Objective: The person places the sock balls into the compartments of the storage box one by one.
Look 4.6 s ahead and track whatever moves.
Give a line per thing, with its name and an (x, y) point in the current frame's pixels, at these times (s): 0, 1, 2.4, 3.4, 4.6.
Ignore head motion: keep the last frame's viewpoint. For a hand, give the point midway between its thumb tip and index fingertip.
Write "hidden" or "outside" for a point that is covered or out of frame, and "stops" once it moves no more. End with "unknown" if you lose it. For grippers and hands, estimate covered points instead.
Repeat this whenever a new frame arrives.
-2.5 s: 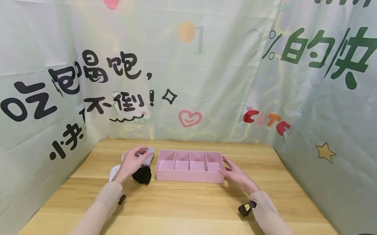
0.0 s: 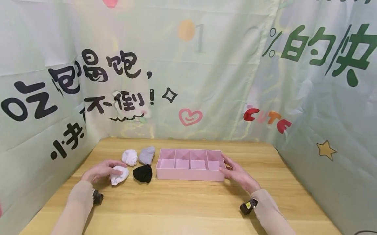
white sock ball: (119, 175) (122, 171) (137, 157) (151, 153) hidden
left hand: (126, 171) (126, 166) (141, 152) (154, 151) unknown

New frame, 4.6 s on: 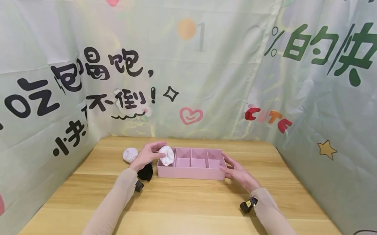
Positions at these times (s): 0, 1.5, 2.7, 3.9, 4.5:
black sock ball: (145, 172) (145, 172) (145, 172) (144, 169) (146, 161)

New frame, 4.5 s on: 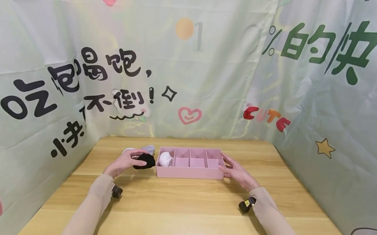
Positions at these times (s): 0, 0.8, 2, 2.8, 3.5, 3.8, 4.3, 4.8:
black sock ball: (145, 161) (154, 153) (173, 150) (182, 160) stops
left hand: (150, 159) (157, 151) (174, 150) (182, 153) (178, 150) (173, 150) (165, 149) (155, 149)

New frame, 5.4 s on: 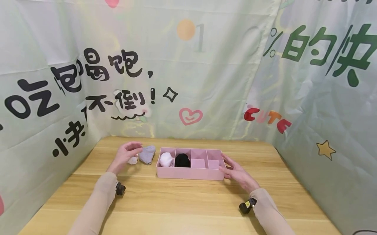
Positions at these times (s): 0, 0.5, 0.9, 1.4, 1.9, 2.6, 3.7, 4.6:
white sock ball: (131, 158) (131, 158) (131, 158) (131, 158) (131, 157) (132, 158) (136, 151) (150, 146)
left hand: (144, 148) (136, 146) (133, 148) (135, 150) (138, 152) (139, 155) (140, 145) (156, 142)

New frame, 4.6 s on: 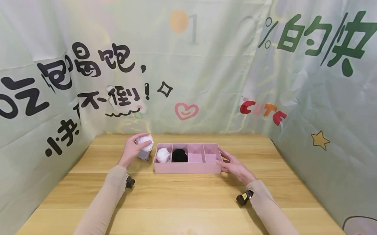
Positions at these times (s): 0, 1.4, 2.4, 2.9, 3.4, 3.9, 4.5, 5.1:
white sock ball: (145, 143) (163, 145) (178, 149) (186, 148) (192, 148) (194, 150) (196, 157) (196, 157)
left hand: (152, 138) (172, 143) (186, 147) (194, 147) (198, 146) (198, 147) (196, 146) (181, 142)

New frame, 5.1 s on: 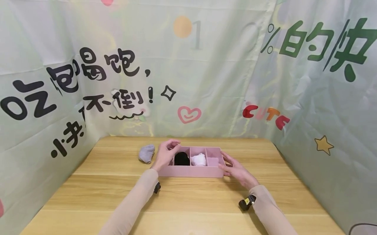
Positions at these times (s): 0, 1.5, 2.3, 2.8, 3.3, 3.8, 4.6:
left hand: (184, 145) (150, 143) (151, 151) (152, 153) (154, 155) (153, 152) (151, 144)

